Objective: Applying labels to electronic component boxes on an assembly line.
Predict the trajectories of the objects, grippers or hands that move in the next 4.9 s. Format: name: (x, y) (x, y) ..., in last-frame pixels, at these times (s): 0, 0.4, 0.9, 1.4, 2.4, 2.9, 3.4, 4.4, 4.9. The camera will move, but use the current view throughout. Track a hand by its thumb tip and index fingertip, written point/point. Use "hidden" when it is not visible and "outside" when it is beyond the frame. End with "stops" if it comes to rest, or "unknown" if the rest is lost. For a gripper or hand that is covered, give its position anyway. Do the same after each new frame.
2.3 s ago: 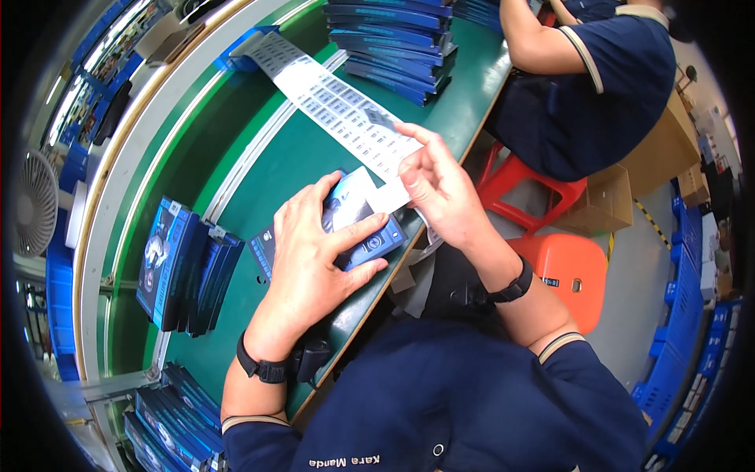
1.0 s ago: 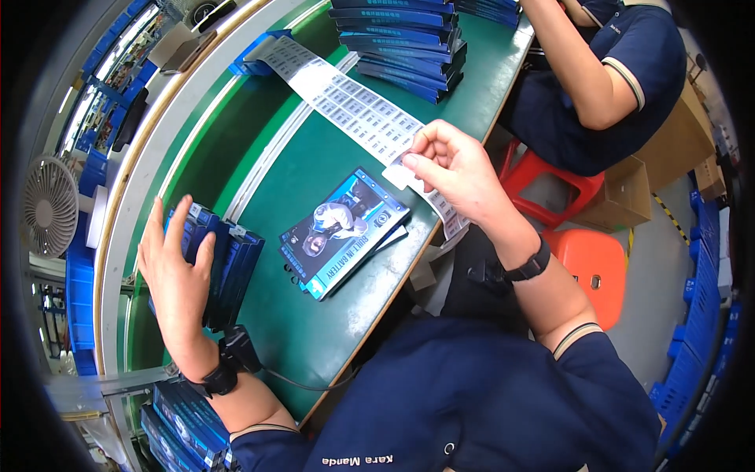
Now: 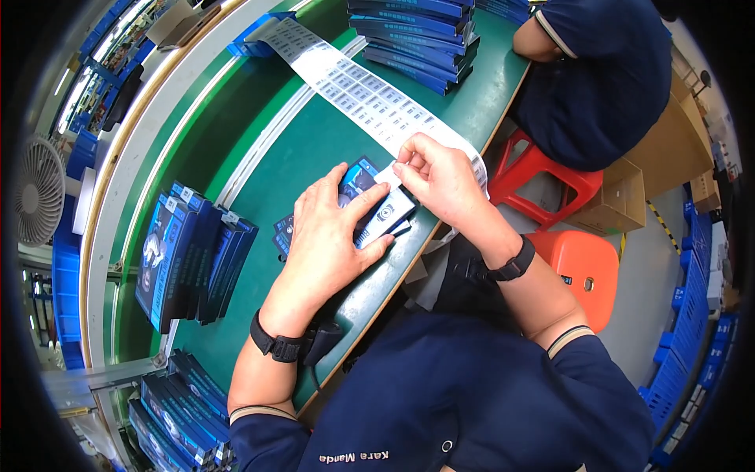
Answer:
blue battery box: (354, 216) (366, 215) (385, 230) (308, 235) (163, 265) stops
long strip of barcode labels: (366, 97) (366, 97) (366, 97) (366, 97) (392, 133) (406, 145) stops
small barcode label: (388, 177) (391, 190) (401, 208) (302, 211) (172, 214) stops
left hand: (379, 243)/(383, 186) (380, 255)/(392, 206) (399, 281)/(406, 225) (349, 272)/(332, 197) (387, 276)/(413, 214) (425, 250)/(445, 221) (421, 245)/(434, 226) (427, 241)/(421, 236) (427, 242)/(422, 238)
right hand: (397, 169)/(404, 164) (395, 169)/(392, 146) (404, 177)/(376, 154) (398, 211)/(378, 176) (471, 210)/(474, 192) (468, 218)/(464, 202) (449, 255)/(447, 232) (445, 242)/(452, 232) (444, 245)/(455, 236)

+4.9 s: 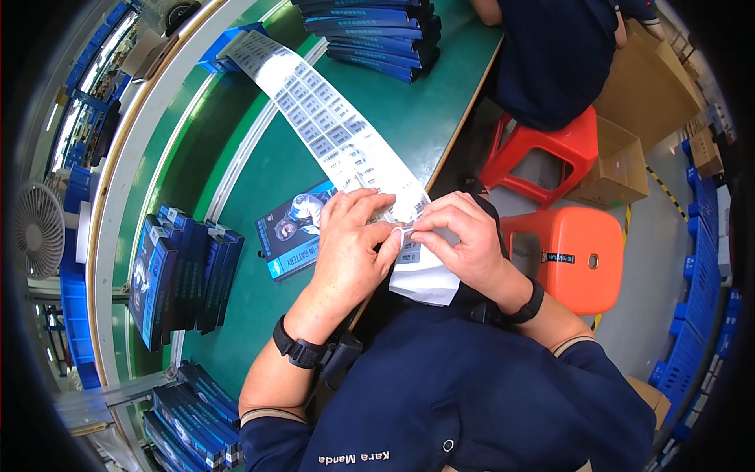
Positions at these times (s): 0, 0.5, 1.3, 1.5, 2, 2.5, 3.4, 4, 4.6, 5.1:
left hand: (398, 235)/(394, 231) (400, 236)/(400, 227) (379, 243)/(410, 216) (378, 245)/(411, 217) (382, 246)/(408, 213) (385, 248)/(412, 213) (395, 251)/(415, 221) (393, 250)/(402, 230) (394, 245)/(405, 238) (390, 242)/(399, 235)
right hand: (414, 237)/(423, 226) (422, 230)/(426, 220) (439, 217)/(434, 200) (439, 216)/(434, 201) (438, 216)/(434, 201) (438, 213)/(434, 202) (437, 214)/(433, 207) (435, 214)/(429, 209) stops

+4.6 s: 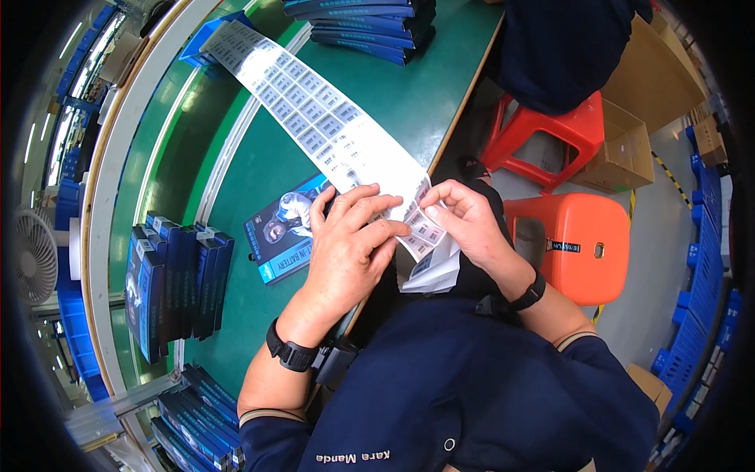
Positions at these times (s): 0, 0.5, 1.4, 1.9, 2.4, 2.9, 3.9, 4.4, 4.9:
long strip of barcode labels: (336, 137) (336, 139) (336, 136) (320, 135) (312, 136) (313, 136) (315, 139) stops
left hand: (390, 243)/(402, 236) (386, 240)/(395, 233) (389, 230)/(382, 183) (386, 230)/(402, 202) (380, 232)/(386, 192) (381, 217)/(382, 204) (384, 218)/(380, 213) stops
right hand: (427, 209)/(422, 204) (428, 209)/(423, 205) (425, 222)/(412, 196) (423, 204)/(413, 177) (414, 191)/(417, 175) (413, 201)/(413, 187) (416, 208)/(415, 194) stops

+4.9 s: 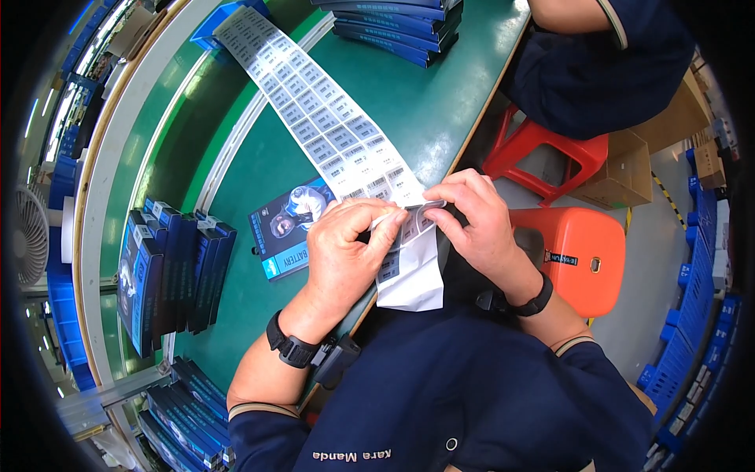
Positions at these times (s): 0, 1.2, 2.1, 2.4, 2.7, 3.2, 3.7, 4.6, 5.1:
right hand: (429, 212)/(432, 196) (429, 213)/(430, 195) (425, 213)/(431, 195) (430, 210)/(432, 193) (431, 211)/(433, 197) (432, 212)/(431, 196) (440, 212)/(434, 204) (436, 201)/(435, 194) (451, 193)/(452, 191)

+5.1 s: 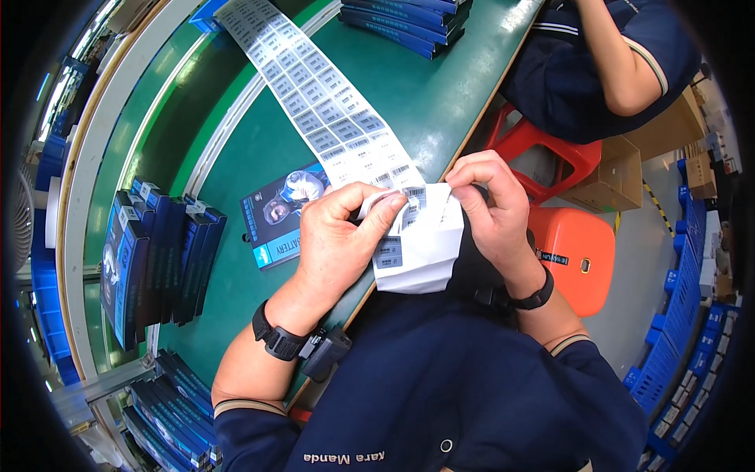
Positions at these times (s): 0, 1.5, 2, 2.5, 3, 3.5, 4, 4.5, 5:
blue battery box: (285, 215) (285, 215) (285, 215) (285, 215) (285, 215) (285, 215) (303, 234) stops
long strip of barcode labels: (333, 118) (329, 113) (330, 112) (319, 114) (301, 117) (319, 119) (291, 89) stops
small barcode label: hidden hidden hidden (423, 228) (416, 218) (483, 125) (351, 189) stops
small barcode label: (439, 206) (407, 173) (400, 168) (386, 167) (378, 176) (510, 48) (333, 135) (340, 146) (339, 153)
left hand: (401, 204)/(393, 201) (413, 214)/(401, 211) (415, 219)/(401, 219) (422, 222)/(410, 213) (426, 235)/(414, 209) (380, 250)/(365, 144) (353, 260)/(316, 186) stops
right hand: (451, 186)/(453, 183) (435, 187)/(424, 157) (432, 199)/(420, 163) (428, 201)/(411, 166) (435, 205)/(394, 174) (516, 130)/(531, 52) (367, 181)/(355, 129) (373, 181)/(358, 138) (372, 182)/(356, 143)

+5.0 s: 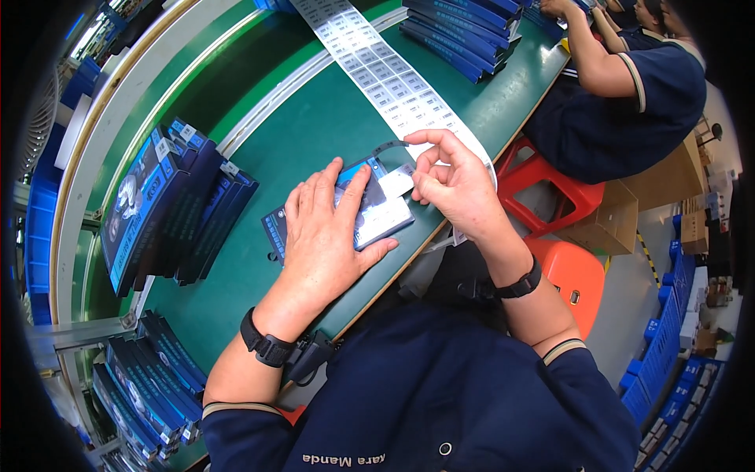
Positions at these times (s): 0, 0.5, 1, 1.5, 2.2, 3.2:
blue battery box: (341, 214) (353, 212) (376, 202) (344, 223) (327, 232) (346, 218)
small barcode label: (396, 182) (409, 183) (407, 186) (380, 199) (370, 196) (381, 190)
small barcode label: (389, 146) (419, 100) (399, 88) (353, 132) (342, 143) (363, 116)
left hand: (381, 245)/(365, 168) (387, 252)/(401, 202) (406, 256)/(414, 203) (373, 257)/(354, 206) (370, 256)/(348, 211) (378, 260)/(380, 213)
right hand: (415, 179)/(406, 141) (417, 152)/(435, 106) (418, 160)/(424, 100) (388, 186)/(379, 154) (376, 176)/(360, 134) (376, 163)/(371, 120)

